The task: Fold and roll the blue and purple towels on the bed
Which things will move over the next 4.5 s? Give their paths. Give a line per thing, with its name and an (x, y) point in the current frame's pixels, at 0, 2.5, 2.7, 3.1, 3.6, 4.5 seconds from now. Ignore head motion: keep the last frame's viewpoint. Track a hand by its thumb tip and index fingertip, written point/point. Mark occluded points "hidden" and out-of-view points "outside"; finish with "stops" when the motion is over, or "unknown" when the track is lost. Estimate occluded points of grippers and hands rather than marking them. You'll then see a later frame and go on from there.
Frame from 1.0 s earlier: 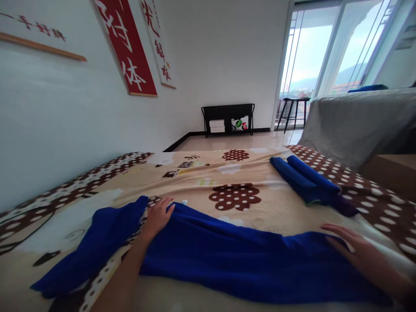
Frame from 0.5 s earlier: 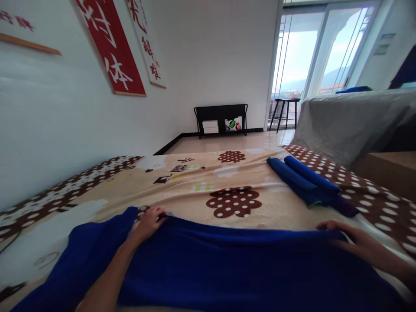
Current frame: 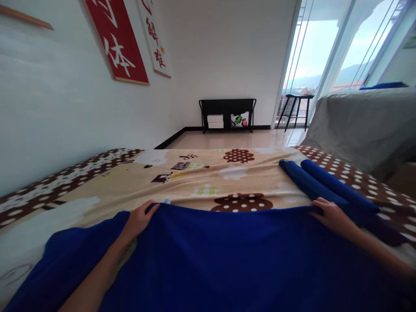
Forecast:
blue towel with a white tag: (244, 262) (253, 301) stops
left hand: (159, 205)/(158, 206) (210, 241)/(201, 235) (237, 248)/(233, 232) (158, 233)/(156, 218) (152, 233)/(152, 222) (161, 236)/(162, 223)
right hand: (308, 211)/(310, 212) (306, 275)/(296, 243) (254, 263)/(248, 236) (317, 229)/(312, 213) (321, 230)/(313, 214) (334, 236)/(324, 222)

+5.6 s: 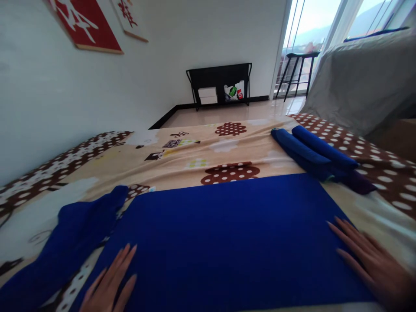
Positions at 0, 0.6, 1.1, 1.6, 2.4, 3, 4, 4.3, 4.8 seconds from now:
blue towel with a white tag: (231, 240) (231, 240) (231, 240) (231, 240) (231, 240) (231, 240) (271, 249) (369, 283) hidden
left hand: (132, 270)/(134, 242) (221, 258)/(221, 233) (110, 291)/(87, 268) (172, 196)/(168, 188) (229, 187)/(225, 181) (225, 181)/(221, 175) (217, 160)/(216, 156) (100, 76)/(115, 79) unknown

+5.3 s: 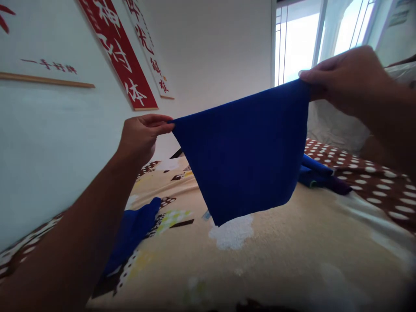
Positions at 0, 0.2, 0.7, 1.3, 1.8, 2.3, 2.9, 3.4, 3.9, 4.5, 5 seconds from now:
blue towel with a white tag: (246, 154) (242, 155) (222, 136) (245, 228) (247, 233) (247, 233) (247, 233) (247, 233) (247, 233) (247, 233) (250, 237)
left hand: (176, 126)/(169, 118) (179, 125)/(174, 125) (169, 128)/(163, 125) (193, 273)/(202, 267) (244, 250)/(252, 231) (235, 249)/(238, 228) (236, 219)/(238, 206) (233, 205)/(234, 194) (219, 198)/(219, 189) (236, 285)/(236, 252) (192, 280)/(203, 270)
right hand: (307, 68)/(304, 78) (290, 92)/(293, 106) (276, 93)/(277, 110) (312, 262)/(304, 260) (261, 245)/(248, 229) (258, 246)/(252, 227) (250, 220)/(245, 207) (243, 202)/(241, 193) (260, 194)/(259, 183) (280, 280)/(266, 247) (326, 285)/(307, 269)

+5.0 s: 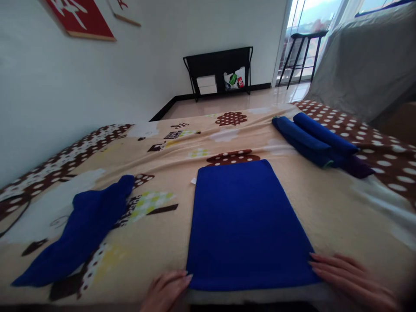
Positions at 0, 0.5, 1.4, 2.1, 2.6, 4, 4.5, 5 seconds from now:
blue towel with a white tag: (244, 224) (242, 220) (241, 219) (243, 220) (242, 214) (243, 213) (241, 202) (240, 200)
left hand: (174, 290)/(188, 278) (184, 277)/(191, 272) (260, 294)/(262, 270) (184, 280)/(195, 271) (233, 266)/(242, 255) (198, 270)/(206, 251) (221, 230)/(229, 216) (230, 230)/(236, 210)
right hand: (336, 289)/(316, 274) (317, 262)/(306, 250) outside/(242, 264) (319, 268)/(308, 255) (269, 267)/(252, 254) (307, 258)/(292, 243) (266, 229)/(254, 218) (251, 226)/(242, 208)

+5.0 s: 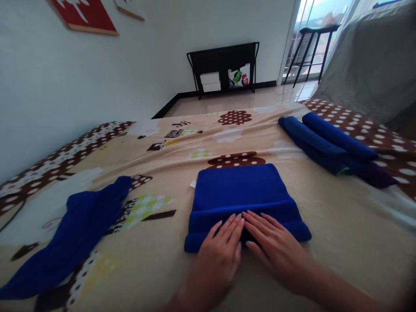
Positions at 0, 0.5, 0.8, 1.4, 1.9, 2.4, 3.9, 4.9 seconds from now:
blue towel with a white tag: (243, 206) (242, 205) (243, 209) (241, 210) (245, 224) (246, 219) (244, 215) (244, 221)
left hand: (231, 243)/(239, 220) (236, 230)/(244, 208) (208, 221)/(211, 199) (197, 258)/(208, 240) (194, 258)/(203, 255) (215, 258)/(214, 233) (202, 202)/(201, 189) (223, 246)/(222, 223)
right hand: (255, 239)/(245, 218) (252, 237)/(240, 213) (281, 213)/(273, 189) (303, 237)/(287, 225) (304, 237)/(301, 240) (283, 243)/(279, 217) (278, 191)/(277, 177) (276, 243)/(273, 215)

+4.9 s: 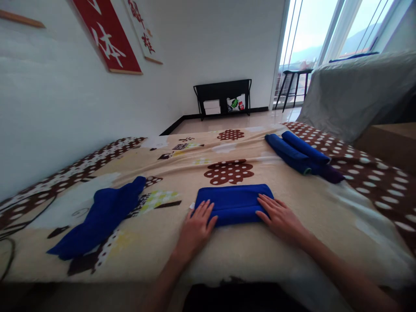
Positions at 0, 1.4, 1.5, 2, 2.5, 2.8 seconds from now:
left hand: (217, 217)/(217, 203) (198, 219)/(207, 214) (209, 216)/(215, 207) (231, 224)/(233, 207) stops
right hand: (255, 214)/(254, 198) (269, 214)/(265, 214) (260, 214)/(250, 205) (245, 224)/(236, 206) stops

